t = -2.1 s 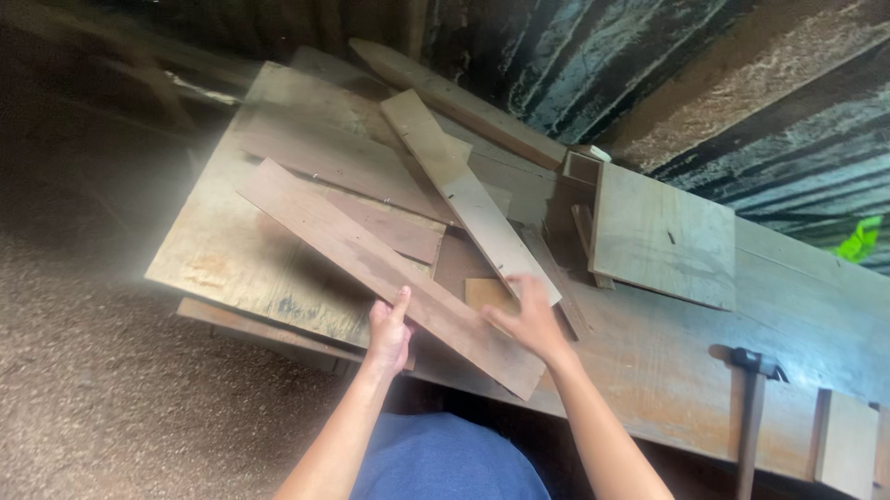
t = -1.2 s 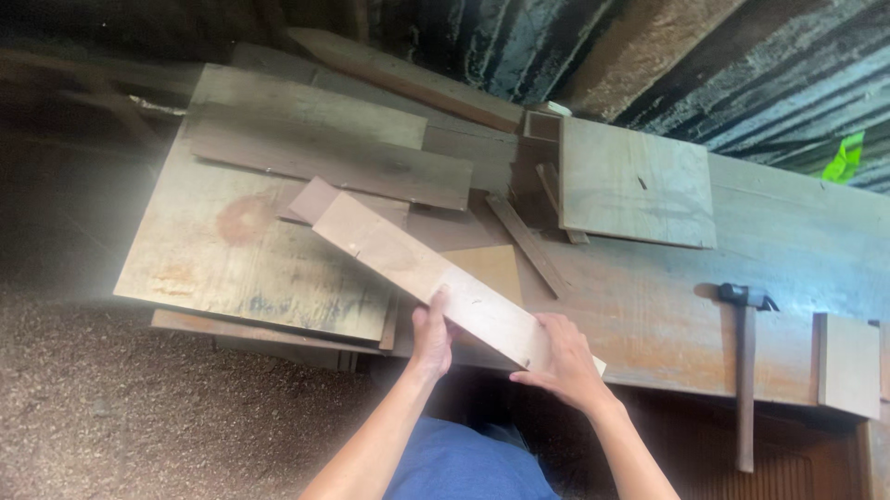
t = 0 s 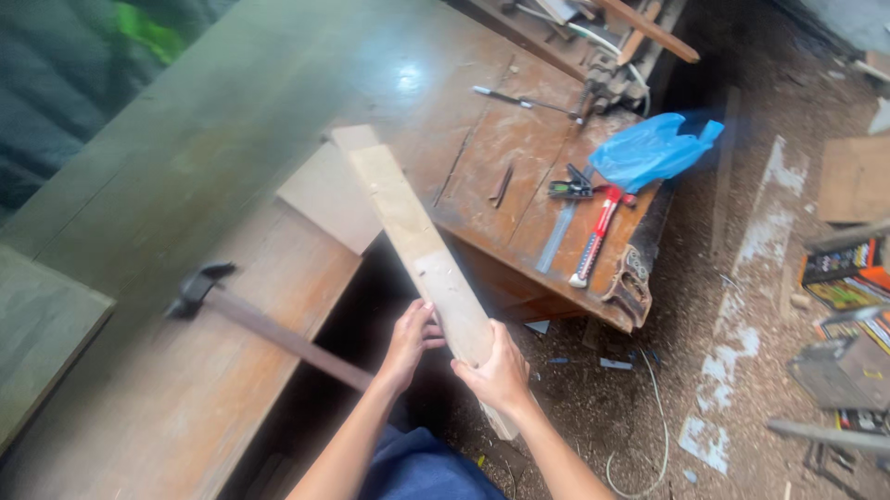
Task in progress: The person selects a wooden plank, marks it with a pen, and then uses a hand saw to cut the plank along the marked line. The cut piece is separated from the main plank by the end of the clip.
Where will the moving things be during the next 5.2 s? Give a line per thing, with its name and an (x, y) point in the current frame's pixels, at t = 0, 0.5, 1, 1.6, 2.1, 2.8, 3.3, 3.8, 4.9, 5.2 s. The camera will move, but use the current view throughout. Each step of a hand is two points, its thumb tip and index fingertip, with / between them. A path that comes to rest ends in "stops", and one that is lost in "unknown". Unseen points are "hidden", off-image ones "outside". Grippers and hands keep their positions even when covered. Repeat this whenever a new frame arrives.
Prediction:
long brown plank with dark streak: (420, 264) (470, 194) (447, 181) (414, 155) (414, 155) (414, 155) (414, 155) (413, 140) (476, 141) (475, 171)
long pale plank: (434, 278) (479, 186) (491, 145) (470, 138) (461, 116) stops
square wooden board: (331, 197) (331, 197) (331, 197) (331, 197) (324, 158) (324, 151) (325, 147) (331, 147) (302, 150) (302, 150)
small reddish wood block: (358, 122) (358, 122) (358, 122) (358, 122) (356, 121) (355, 116) (377, 114) (373, 126) stops
left hand: (429, 305)/(442, 302) (473, 236)/(485, 245) (462, 208)/(461, 220) (429, 178)/(405, 170) (359, 196)/(334, 160) (342, 157)/(297, 135) (356, 145)/(323, 123) (364, 143)/(327, 118) (474, 112)/(472, 130) (489, 134)/(467, 144)
right hand: (454, 362)/(491, 318) (480, 232)/(507, 226) (489, 185)/(515, 176) (485, 182)/(493, 150) (377, 158)/(376, 148) (363, 149)/(376, 126) (386, 134)/(385, 134) (406, 138)/(413, 125) (488, 143)/(483, 145) (511, 158)/(509, 164)

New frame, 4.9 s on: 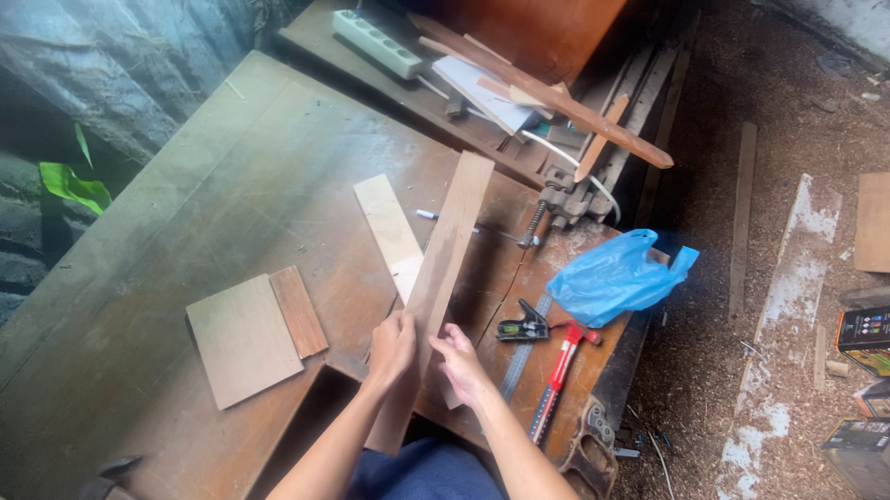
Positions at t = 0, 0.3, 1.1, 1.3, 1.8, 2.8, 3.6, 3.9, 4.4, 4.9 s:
long brown plank with dark streak: (432, 296) (436, 331) (411, 309) (408, 300) (400, 290) (446, 364) (478, 346) (456, 337) (438, 341) (454, 344)
long pale plank: (403, 271) (403, 271) (399, 285) (395, 277) (362, 233) stops
blue plastic bag: (615, 279) (615, 279) (615, 279) (615, 279) (615, 279) (615, 279) (615, 279) (609, 283) (518, 186) (439, 156)
left hand: (407, 313)/(412, 321) (424, 348)/(404, 346) (376, 322)/(391, 278) (378, 316)/(387, 271) (364, 311)/(370, 262) (406, 379)/(431, 323) (497, 369)/(492, 321) (481, 353)/(467, 308) (473, 331)/(449, 292) (474, 353)/(464, 305)
right hand: (432, 338)/(432, 327) (470, 333)/(472, 328) (422, 364)/(458, 333) (404, 384)/(444, 331) (438, 314)/(452, 297) (582, 417)/(566, 413) (601, 324)/(610, 310) (596, 285)/(600, 293) (514, 192)/(516, 183) (533, 258)/(544, 242)

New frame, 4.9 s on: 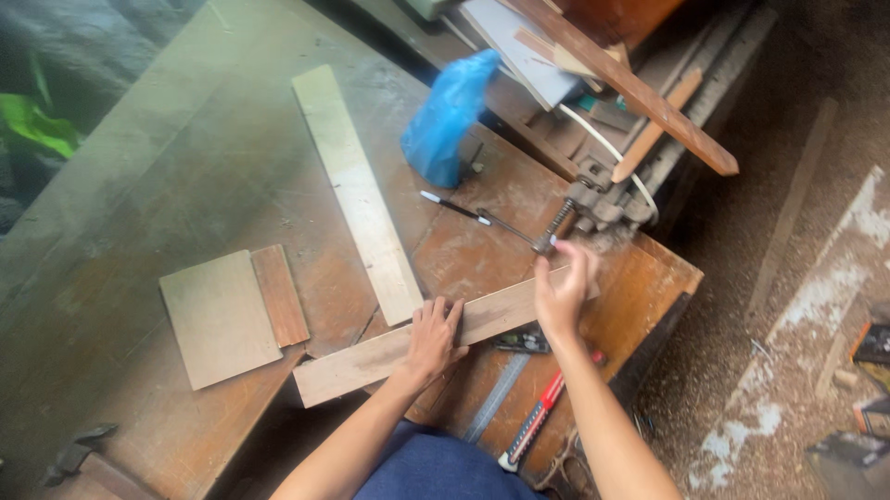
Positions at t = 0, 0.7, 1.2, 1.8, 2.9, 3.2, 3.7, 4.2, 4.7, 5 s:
long brown plank with dark streak: (448, 331) (455, 341) (375, 326) (341, 318) (362, 326) (303, 356) (304, 351) (311, 346) stops
long pale plank: (357, 194) (329, 185) (298, 170) stops
small reddish wood block: (280, 294) (280, 294) (280, 294) (280, 294) (353, 264) (454, 307) (448, 314) (451, 309) (462, 308) (444, 313)
black and white pen: (455, 208) (455, 208) (455, 208) (458, 211) (520, 271) (525, 275) (514, 282) (528, 309) (513, 308) (524, 310)
left hand: (465, 351)/(459, 298) (407, 286)/(386, 279) (419, 345)/(410, 290) (396, 340)/(383, 289) (375, 297)/(355, 291) (469, 343)/(446, 328) (444, 373)/(443, 283) (455, 369)/(444, 290) (476, 342)/(450, 304) (419, 338)/(430, 299)
right hand: (542, 259)/(558, 242) (497, 360)/(511, 313) (426, 343)/(440, 295) (470, 236)/(473, 210) (515, 295)/(520, 301) (508, 299)/(498, 306) (501, 302)/(497, 317) (498, 309)/(492, 308) (498, 297)/(496, 295) (508, 304)/(511, 305)

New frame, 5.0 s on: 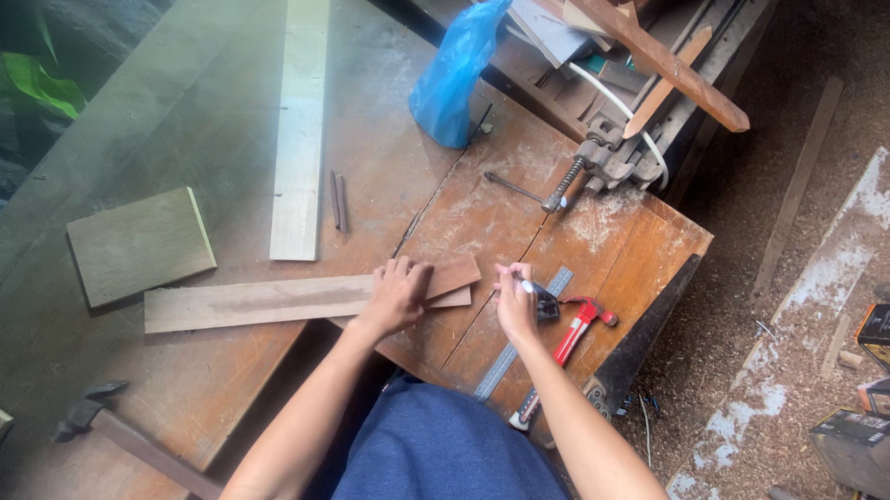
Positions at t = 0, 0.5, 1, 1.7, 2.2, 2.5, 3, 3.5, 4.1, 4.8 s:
small reddish wood block: (442, 279) (431, 289) (428, 282) (431, 292) (462, 286) (461, 286) (462, 292) (463, 289) (468, 287) (462, 294)
black and white pen: (521, 282) (483, 312) (459, 332) (471, 332) (494, 321) (491, 310) (486, 294) (490, 315) (489, 325) (484, 285)
left hand: (417, 302)/(429, 263) (405, 312)/(423, 272) (422, 322)/(421, 260) (420, 349)/(434, 250) (461, 344)/(452, 243) (460, 346)/(453, 244) (421, 318)/(418, 268) (467, 324)/(447, 248) (467, 325)/(452, 249) (452, 335)/(422, 254)
right hand: (506, 273)/(509, 275) (459, 304)/(481, 287) (436, 319)/(457, 307) (461, 319)/(469, 271) (474, 302)/(493, 298) (473, 288)/(495, 282) (469, 289)/(494, 277) (468, 290)/(492, 292) (470, 297)/(491, 301) (465, 278)/(489, 258)

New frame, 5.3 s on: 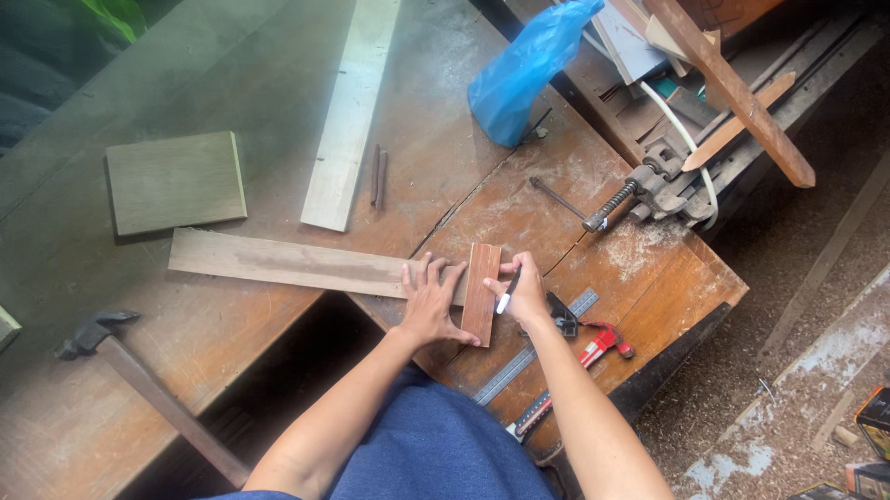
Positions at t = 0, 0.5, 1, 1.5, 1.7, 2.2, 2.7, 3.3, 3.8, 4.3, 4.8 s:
small reddish wood block: (480, 294) (484, 295) (490, 291) (489, 292) (488, 292) (488, 289) (488, 289) (497, 294) (502, 285) stops
black and white pen: (509, 290) (509, 290) (514, 291) (514, 294) (517, 293) (521, 301) (533, 329) (500, 331) (480, 307) stops
white pen cap: hidden hidden hidden hidden hidden (500, 314) (519, 336) (525, 222) (509, 217) (498, 210) (496, 212)
left hand: (478, 348)/(461, 262) (476, 354)/(468, 265) (477, 315)/(487, 254) (477, 316)/(485, 252) (477, 316)/(486, 252) (511, 322)/(492, 303) (519, 344)/(509, 353) (506, 273)/(509, 222) (502, 276)/(497, 218) (502, 275)/(487, 211) (498, 275)/(484, 220)
right hand: (488, 282)/(512, 266) (487, 281)/(512, 269) (491, 280)/(517, 270) (492, 281)/(522, 267) (492, 283)/(521, 273) (518, 285)/(542, 274) (575, 278)/(585, 315) (496, 324)/(495, 314) (477, 301)/(483, 287) stops

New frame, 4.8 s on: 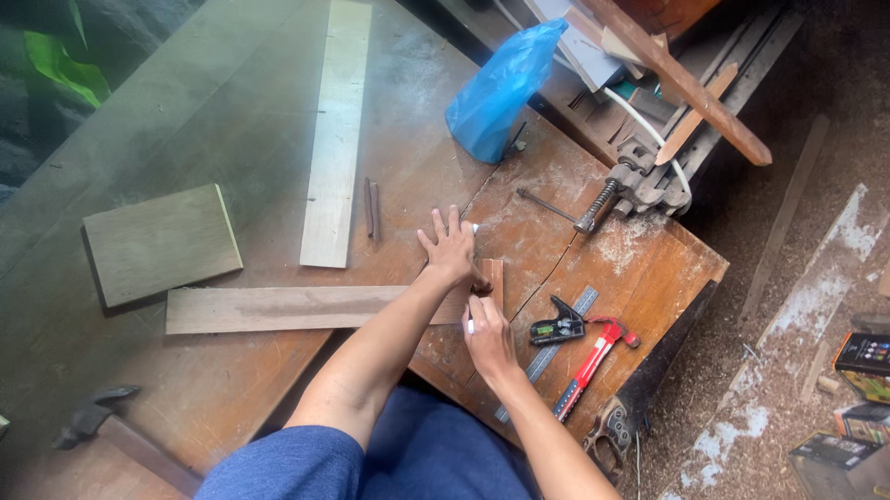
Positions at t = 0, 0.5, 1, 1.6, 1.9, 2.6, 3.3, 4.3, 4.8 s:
black and white pen: (470, 317) (470, 324) (479, 292) (491, 317) (482, 305) (482, 309) (481, 291) stops
left hand: (485, 288)/(464, 236) (484, 287)/(461, 220) stops
right hand: (468, 310)/(471, 298) (466, 317)/(468, 306) (472, 290)/(474, 281) (478, 317)/(474, 306) (472, 300)/(471, 287) (472, 311)/(471, 303) (472, 292)/(472, 279) stops

